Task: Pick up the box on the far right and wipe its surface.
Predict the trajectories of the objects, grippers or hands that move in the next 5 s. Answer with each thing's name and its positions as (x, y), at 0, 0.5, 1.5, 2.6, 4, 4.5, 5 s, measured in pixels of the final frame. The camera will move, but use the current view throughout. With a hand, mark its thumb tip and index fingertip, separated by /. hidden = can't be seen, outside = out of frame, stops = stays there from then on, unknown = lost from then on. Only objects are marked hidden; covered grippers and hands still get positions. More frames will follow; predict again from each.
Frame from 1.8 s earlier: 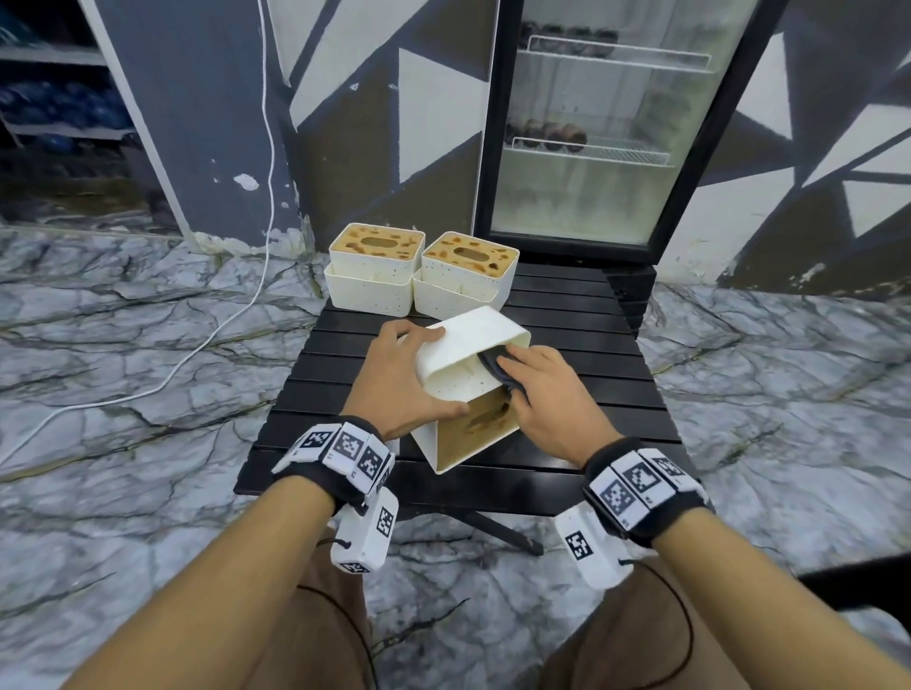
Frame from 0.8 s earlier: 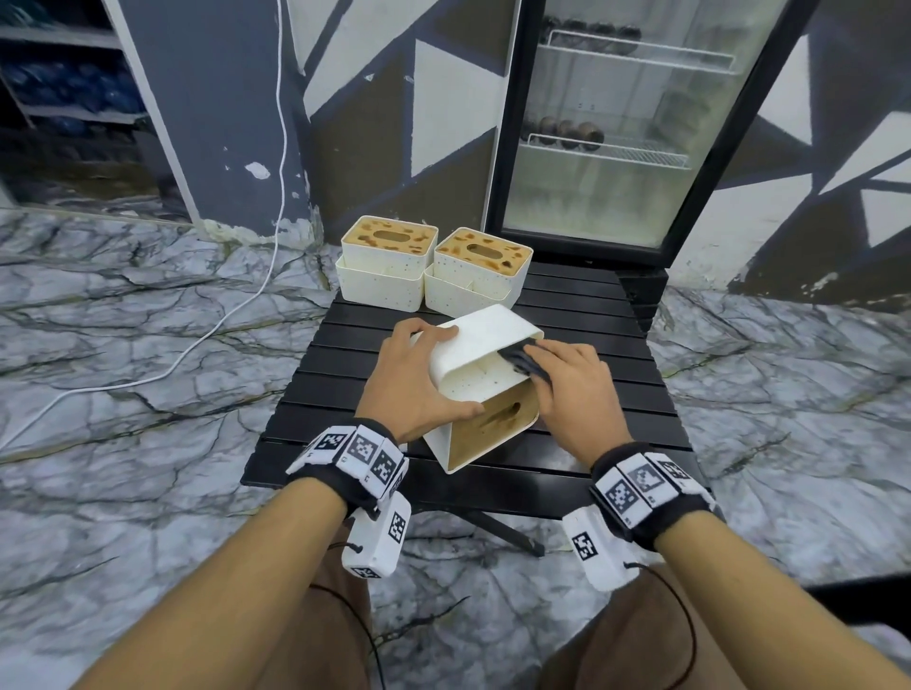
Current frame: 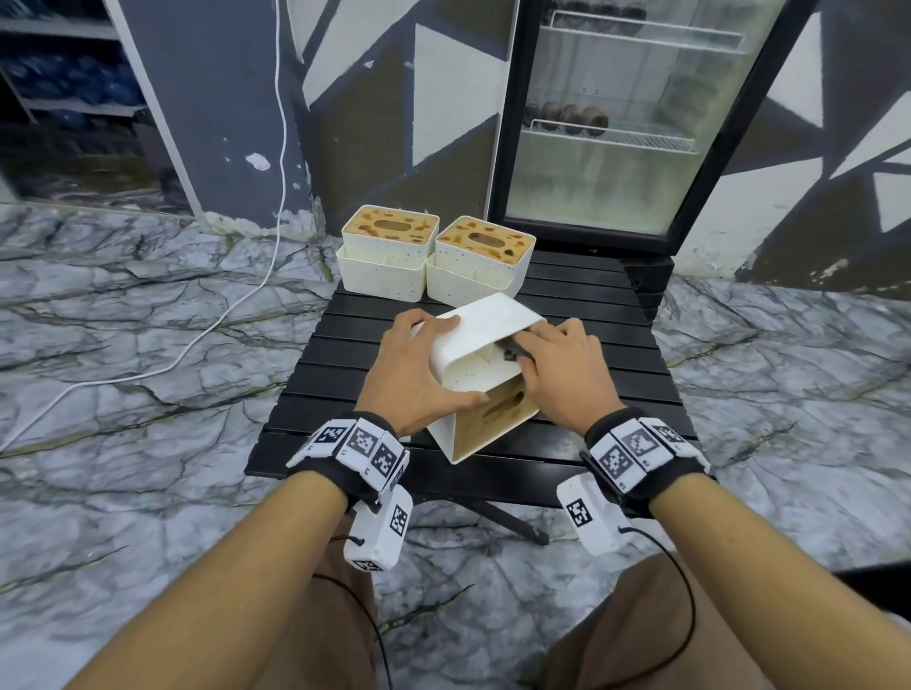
dark grey cloth: (514, 349) (521, 353) (478, 388) (468, 396) (513, 375) (539, 368) (540, 343)
left hand: (483, 395)/(452, 319) (478, 361)/(455, 319) (464, 348)/(457, 319) (466, 352)/(458, 319) (467, 355)/(460, 321) (471, 365)/(461, 321) (455, 324)/(450, 311)
right hand: (524, 354)/(512, 341) (529, 358)/(510, 336) (502, 414)/(485, 387) (484, 416)/(453, 406) (528, 397)/(503, 374) (546, 385)/(530, 358) (546, 349)/(528, 326)

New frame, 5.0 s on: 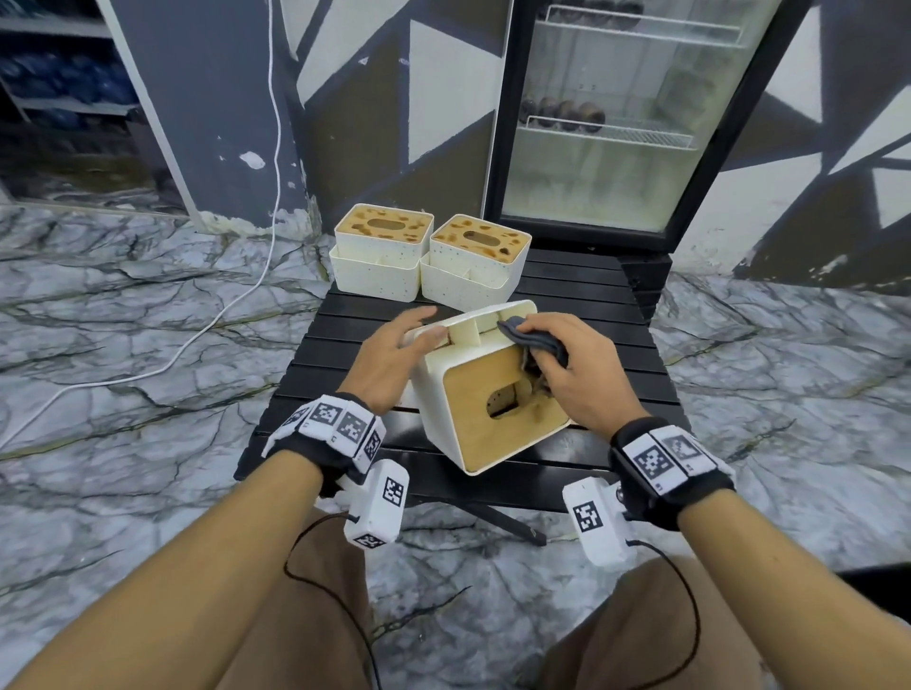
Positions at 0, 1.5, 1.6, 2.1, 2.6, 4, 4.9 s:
dark grey cloth: (534, 344) (451, 341) (448, 345) (459, 385) (583, 319) hidden hidden
left hand: (447, 325)/(442, 312) (464, 421)/(432, 330) (461, 423)/(428, 328) (459, 430)/(436, 328) (460, 432)/(436, 330) (477, 430)/(416, 337) (449, 341)/(443, 301)
right hand: (540, 350)/(521, 327) (468, 340)/(444, 344) (469, 347)/(443, 355) (488, 383)/(450, 387) (587, 313)/(568, 295) (509, 382)/(532, 358) (502, 366)/(516, 332)

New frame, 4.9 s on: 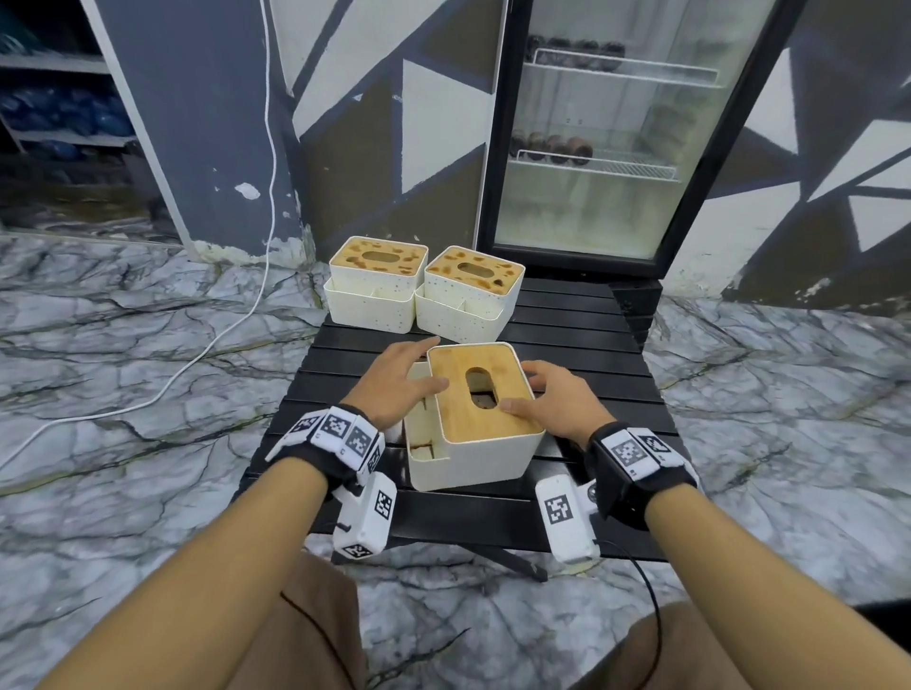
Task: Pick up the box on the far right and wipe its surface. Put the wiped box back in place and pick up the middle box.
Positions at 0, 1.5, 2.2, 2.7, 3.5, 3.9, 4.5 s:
white tissue box with plain wooden lid: (474, 415) (476, 424) (562, 350) (584, 313) (581, 303) stops
left hand: (446, 378)/(439, 336) (436, 468)/(420, 384) (536, 369)/(515, 311) (561, 325)/(544, 278) (561, 318)/(543, 275) (563, 315)/(543, 273) (575, 312)/(556, 270)
right hand: (500, 402)/(513, 366) (498, 482)/(540, 399) (591, 385)/(619, 325) (608, 343)/(632, 296) (607, 330)/(630, 288) (608, 326)/(629, 285) (611, 315)/(637, 278)

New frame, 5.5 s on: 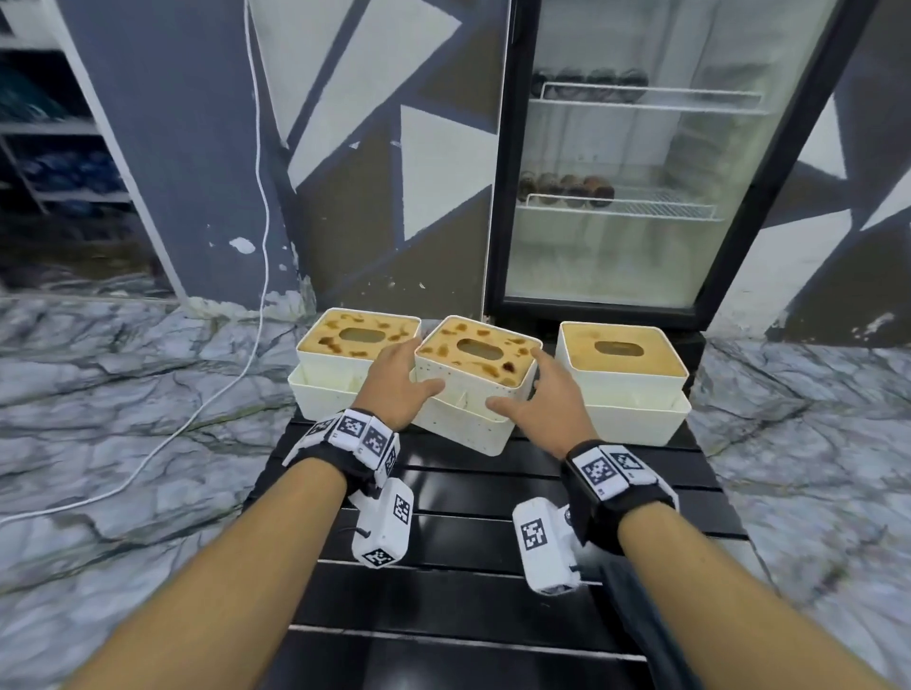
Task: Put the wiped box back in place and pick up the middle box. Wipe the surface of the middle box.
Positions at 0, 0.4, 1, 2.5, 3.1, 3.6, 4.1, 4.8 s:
white tissue box with stained wooden lid: (474, 381) (478, 381) (485, 383) (506, 593) (508, 616) (508, 616) (506, 602) (505, 594)
dark grey cloth: (636, 612) (636, 612) (636, 612) (636, 612) (636, 612) (640, 615) (567, 556) (527, 488)
left hand: (440, 378)/(424, 337) (453, 384)/(437, 336) (460, 406)/(440, 359) (454, 683)/(417, 561) (444, 680)/(398, 572) (406, 596)/(389, 550) (463, 522)/(420, 474) (464, 538)/(424, 479)
right hand: (480, 400)/(515, 353) (478, 420)/(509, 370) (511, 420)/(537, 355) outside/(600, 567) (642, 615)/(652, 568) (686, 666)/(648, 607) (577, 596)/(568, 557) (542, 519)/(539, 467)

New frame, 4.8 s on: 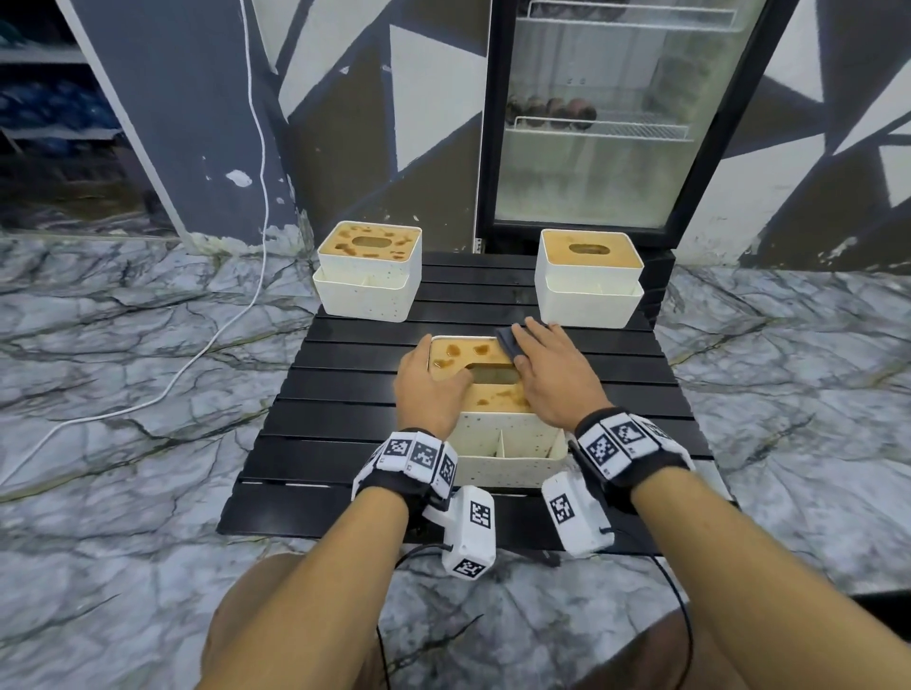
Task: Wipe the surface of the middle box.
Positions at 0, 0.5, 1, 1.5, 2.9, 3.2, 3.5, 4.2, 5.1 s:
white tissue box with stained wooden lid: (492, 410) (493, 409) (494, 410) (496, 411) (490, 417) (481, 418) (465, 418) (475, 420) (474, 419)
dark grey cloth: (510, 343) (517, 369) (519, 381) (514, 341) (520, 361) (533, 367) (510, 409) hidden (487, 355)
left hand: (463, 370)/(432, 335) (461, 367)/(432, 334) (462, 366)/(428, 333) (462, 369)/(428, 333) (466, 368)/(437, 332) (449, 355)/(407, 338) (470, 385)/(436, 369) (465, 394)/(441, 356) (465, 394)/(441, 358)
right hand: (520, 355)/(518, 325) (529, 386)/(527, 351) (533, 393)/(529, 353) (525, 356)/(512, 323) (533, 373)/(514, 346) (531, 380)/(523, 360) (509, 435)/(504, 420) (500, 370)/(487, 340) (500, 369)/(484, 339)

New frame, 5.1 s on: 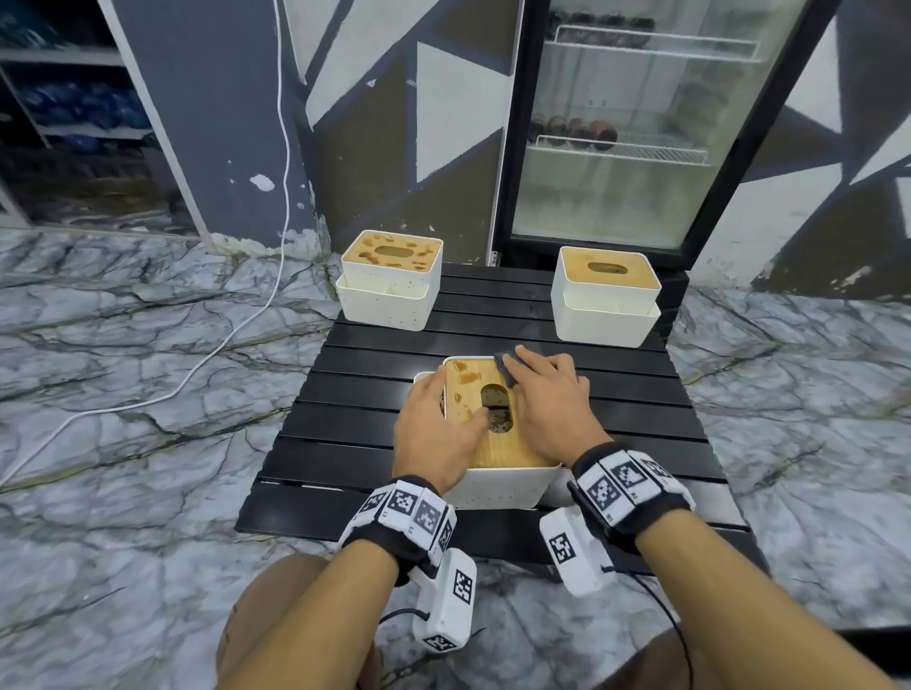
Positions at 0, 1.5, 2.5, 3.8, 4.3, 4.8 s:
white tissue box with stained wooden lid: (491, 431) (492, 430) (473, 444) (487, 438) stops
dark grey cloth: (505, 368) (503, 364) hidden (516, 403) (517, 434) (515, 394)
left hand: (484, 405)/(461, 369) (482, 404)/(462, 372) (451, 415)/(402, 385) (456, 404)/(430, 368) stops
right hand: (519, 382)/(504, 352) (513, 374)/(497, 349) (524, 438)/(525, 434) (526, 421)/(514, 392) (532, 448)/(513, 411) (523, 402)/(511, 368)

